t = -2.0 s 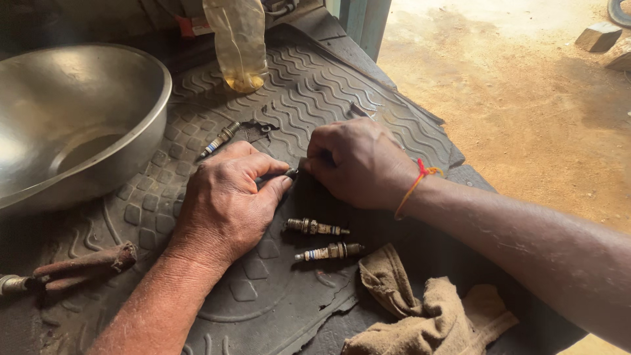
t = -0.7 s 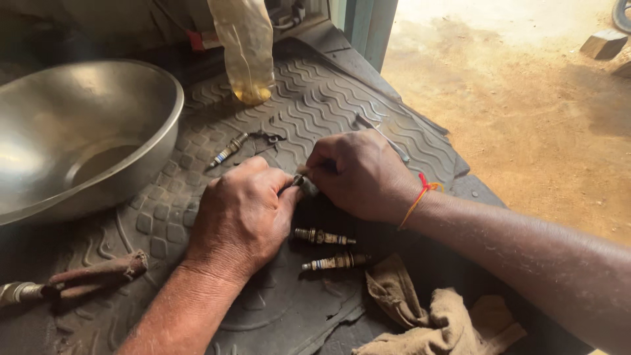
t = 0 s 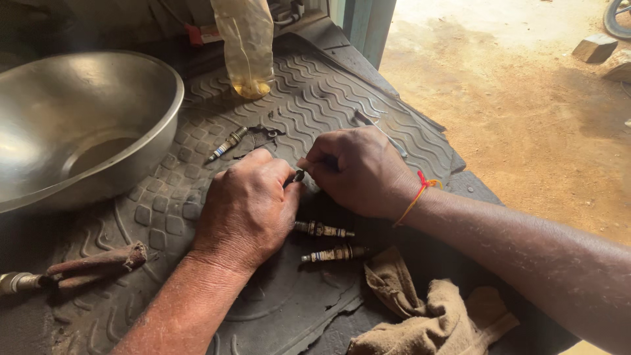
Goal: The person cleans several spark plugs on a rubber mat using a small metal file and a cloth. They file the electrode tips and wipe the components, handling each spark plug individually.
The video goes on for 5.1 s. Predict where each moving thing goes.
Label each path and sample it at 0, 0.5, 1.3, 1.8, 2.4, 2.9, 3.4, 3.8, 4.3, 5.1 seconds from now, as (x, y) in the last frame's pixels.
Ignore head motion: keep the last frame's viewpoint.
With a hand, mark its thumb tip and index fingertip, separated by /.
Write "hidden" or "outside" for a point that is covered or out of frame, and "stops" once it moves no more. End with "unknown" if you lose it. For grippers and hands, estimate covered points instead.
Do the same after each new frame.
spark plug: (295, 177) (295, 178) (321, 175) (329, 172) (329, 173) (329, 173) (332, 172) (335, 170) stops
flat metal blade with hole: (303, 165) (306, 161) (356, 161) (349, 168) (342, 176) (341, 176) (345, 176) stops
left hand: (300, 183)/(284, 186) (299, 182)/(285, 185) (323, 182)/(332, 173) (329, 172)/(336, 164) (331, 174)/(339, 163) (330, 174)/(337, 166) (332, 170)/(341, 163) (333, 167)/(341, 161) stops
right hand: (311, 168)/(309, 162) (305, 162)/(314, 158) (363, 170)/(364, 161) (357, 171)/(360, 165) (351, 179)/(351, 170) stops

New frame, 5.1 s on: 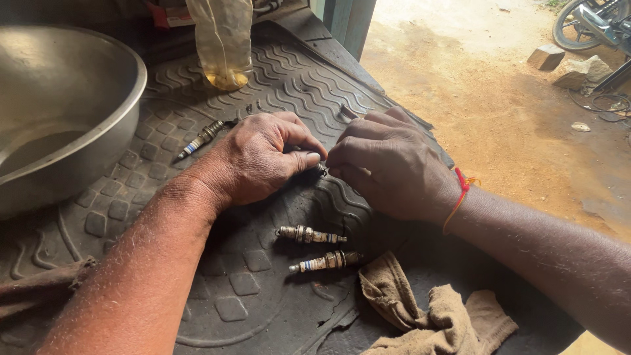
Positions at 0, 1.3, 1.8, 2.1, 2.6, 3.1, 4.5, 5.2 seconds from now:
spark plug: (317, 166) (314, 166) (311, 167) (312, 168) (308, 170) (304, 172) (244, 103) (301, 163)
flat metal blade with hole: (327, 169) hidden hidden (325, 173) (321, 175) hidden (353, 121) (342, 125)
left hand: (317, 163)/(322, 156) (315, 164)/(321, 159) (311, 164)/(319, 158) (310, 165)/(319, 159) (302, 171)/(313, 160) (296, 172)/(307, 163) (238, 106)/(247, 103) (292, 161)/(301, 157)
right hand: (335, 173)/(335, 165) (343, 166)/(339, 168) (341, 171)/(336, 170) (338, 172)/(333, 168) (336, 178)/(330, 173) (337, 179)/(330, 175) (386, 138)/(379, 129) (348, 135)/(337, 125)

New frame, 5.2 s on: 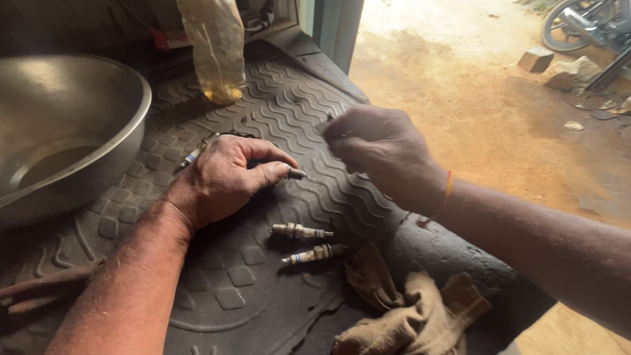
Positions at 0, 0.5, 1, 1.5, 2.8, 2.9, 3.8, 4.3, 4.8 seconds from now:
flat metal blade with hole: (327, 136) (328, 155) (318, 165) (321, 159) (318, 167) stops
left hand: (283, 171)/(291, 167) (291, 172)/(293, 167) (294, 172)/(292, 168) (295, 167)/(290, 169) (295, 152)/(284, 172) (294, 167)/(293, 163) (297, 162)/(282, 169) (296, 162)/(278, 176) (299, 157)/(277, 173)
right hand: (333, 145)/(322, 136) (325, 159)/(319, 153) (315, 164)/(314, 160) (321, 153)/(320, 149) (316, 165)/(316, 158) stops

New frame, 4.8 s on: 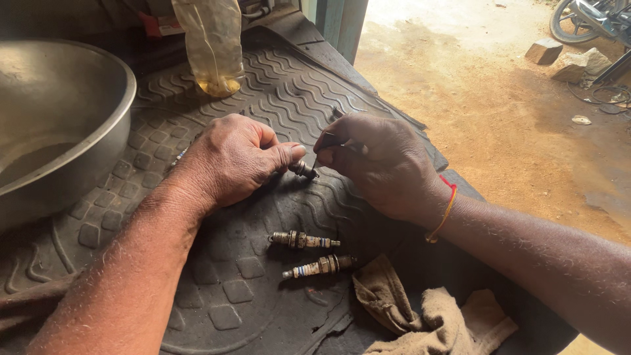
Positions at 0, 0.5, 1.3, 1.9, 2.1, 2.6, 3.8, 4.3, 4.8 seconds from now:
spark plug: (301, 168) (301, 167) (296, 166) (289, 173) (290, 171) (294, 171) (293, 173) (305, 173) (315, 176)
flat metal blade with hole: (319, 160) (323, 153) (327, 154) (329, 170) (315, 163) hidden (297, 220) stops
thin metal file: (337, 112) (337, 112) (337, 112) (337, 112) (337, 112) (337, 112) (350, 128) (361, 98) (352, 147)
left hand: (301, 153)/(277, 169) (301, 149)/(277, 172) (285, 143)/(289, 151) (295, 144)/(281, 156) (298, 143)/(287, 149) (302, 143)/(285, 151) (297, 143)/(293, 149) (302, 190)/(290, 175) (299, 192)/(299, 176)
right hand: (321, 160)/(322, 151) (328, 145)/(324, 142) (333, 146)/(332, 142) (343, 160)/(331, 162) (329, 178)/(327, 167) (323, 168)/(320, 162) (365, 136)/(385, 149) (362, 124)/(365, 125) (345, 153)/(345, 136)

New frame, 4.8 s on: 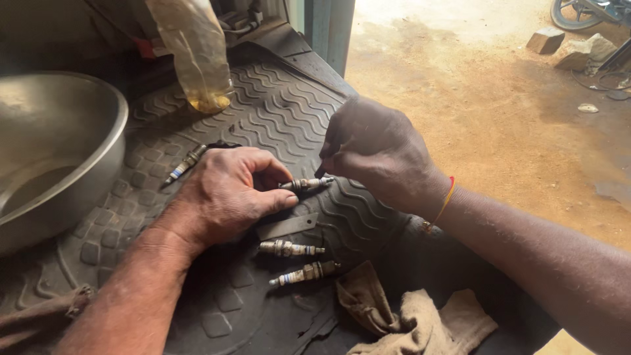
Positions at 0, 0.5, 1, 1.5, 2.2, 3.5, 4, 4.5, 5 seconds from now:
thin metal file: (333, 156) (332, 161) (336, 134) (342, 135) hidden (323, 166) (306, 163) (305, 169) (303, 175)
left hand: (290, 201)/(289, 185) (290, 197)/(285, 184) (294, 197)/(286, 180) (295, 197)/(287, 181) (294, 192)/(285, 183) stops
right hand: (330, 160)/(329, 145) (334, 159)/(324, 151) (345, 140)/(332, 134) (343, 130)/(331, 132) (311, 180)/(312, 178) (307, 167)/(307, 168) (305, 159)/(307, 160) (299, 169)/(303, 171) (308, 162)/(310, 163)

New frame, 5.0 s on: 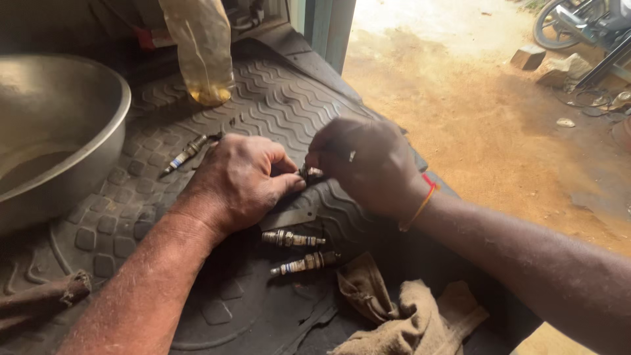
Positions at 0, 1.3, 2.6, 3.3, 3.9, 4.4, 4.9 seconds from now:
thin metal file: (310, 166) hidden (326, 148) (322, 157) (320, 157) (341, 135) (331, 132)
right hand: (313, 155)/(315, 156) (320, 155)/(321, 155) (315, 152)/(317, 149) (317, 157)/(321, 154) (319, 154)/(323, 153) (318, 146)/(324, 145) (307, 144)/(317, 142)

